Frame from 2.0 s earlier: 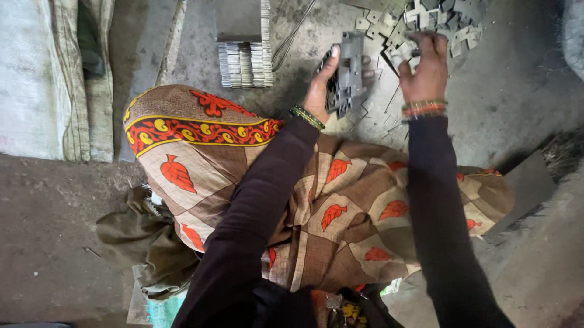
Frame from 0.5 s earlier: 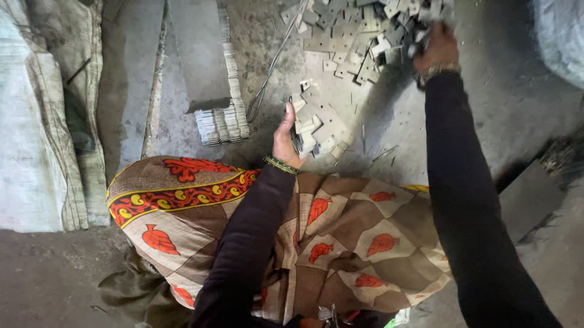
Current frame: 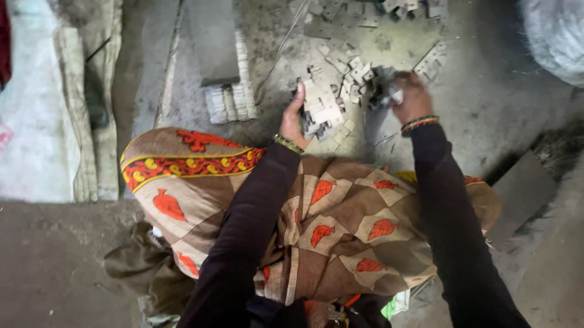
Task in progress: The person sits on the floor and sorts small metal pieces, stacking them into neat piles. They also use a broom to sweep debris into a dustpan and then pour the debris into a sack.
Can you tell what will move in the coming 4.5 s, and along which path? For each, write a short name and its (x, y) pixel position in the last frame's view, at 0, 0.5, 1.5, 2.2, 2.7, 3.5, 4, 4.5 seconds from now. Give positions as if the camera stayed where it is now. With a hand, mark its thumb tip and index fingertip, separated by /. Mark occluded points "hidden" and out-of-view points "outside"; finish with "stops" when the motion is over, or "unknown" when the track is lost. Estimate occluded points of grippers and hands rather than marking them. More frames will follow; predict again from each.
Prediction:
stack of notched metal plates: (319, 105) (317, 105) (324, 105) (315, 102) (317, 101) (315, 98) (316, 97) (313, 94)
left hand: (296, 83)/(327, 79) (308, 90)/(326, 90) (317, 92)/(334, 87) (314, 92)/(315, 81) (304, 88)/(320, 83) (297, 87)/(311, 80) (295, 85)/(314, 78) (292, 83)/(312, 76)
right hand: (388, 100)/(390, 75) (384, 95)/(393, 84) (399, 106)/(405, 93) (374, 98)/(380, 94) (380, 94)/(384, 86) (367, 93)/(372, 83) (383, 89)/(390, 77) (387, 81)/(374, 57)

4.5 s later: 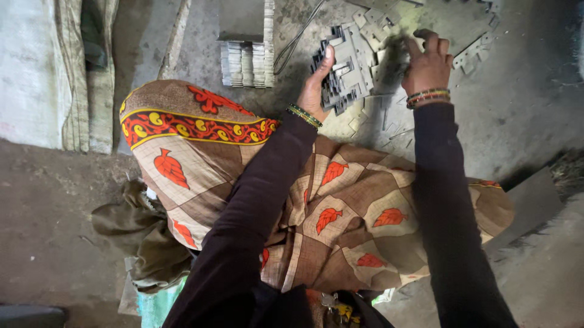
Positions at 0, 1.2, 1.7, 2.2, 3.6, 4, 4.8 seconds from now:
stack of notched metal plates: (345, 69) (344, 70) (342, 73) (345, 72) (323, 83) (317, 79) (343, 93)
left hand: (327, 53)/(347, 50) (323, 53)/(345, 50) (320, 52)/(343, 48) (320, 53)/(342, 47) (292, 72)/(319, 59) (305, 65)/(321, 55) (327, 123)/(318, 58)
right hand: (420, 69)/(413, 40) (393, 73)/(389, 57) (399, 97)/(401, 67) (421, 69)/(434, 59) (427, 84)/(424, 65) (336, 64)/(334, 45) (352, 118)/(356, 81)

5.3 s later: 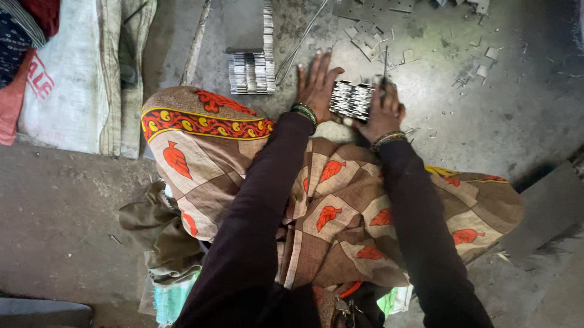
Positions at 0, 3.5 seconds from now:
left hand: (338, 118)/(340, 69) (331, 77)/(340, 41)
right hand: (353, 123)/(381, 82) outside

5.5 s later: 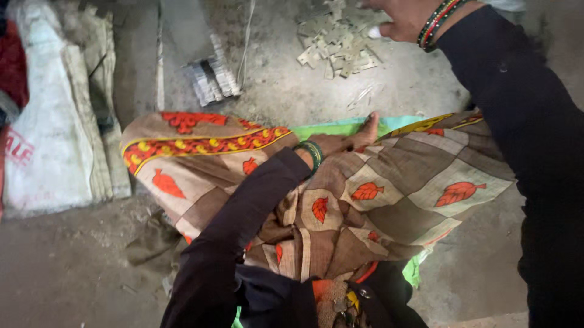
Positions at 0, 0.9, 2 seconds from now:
small bunch of metal plates: hidden (301, 64) (292, 72)
left hand: (349, 144)/(356, 138) (313, 58)/(311, 54) (287, 47)/(302, 52)

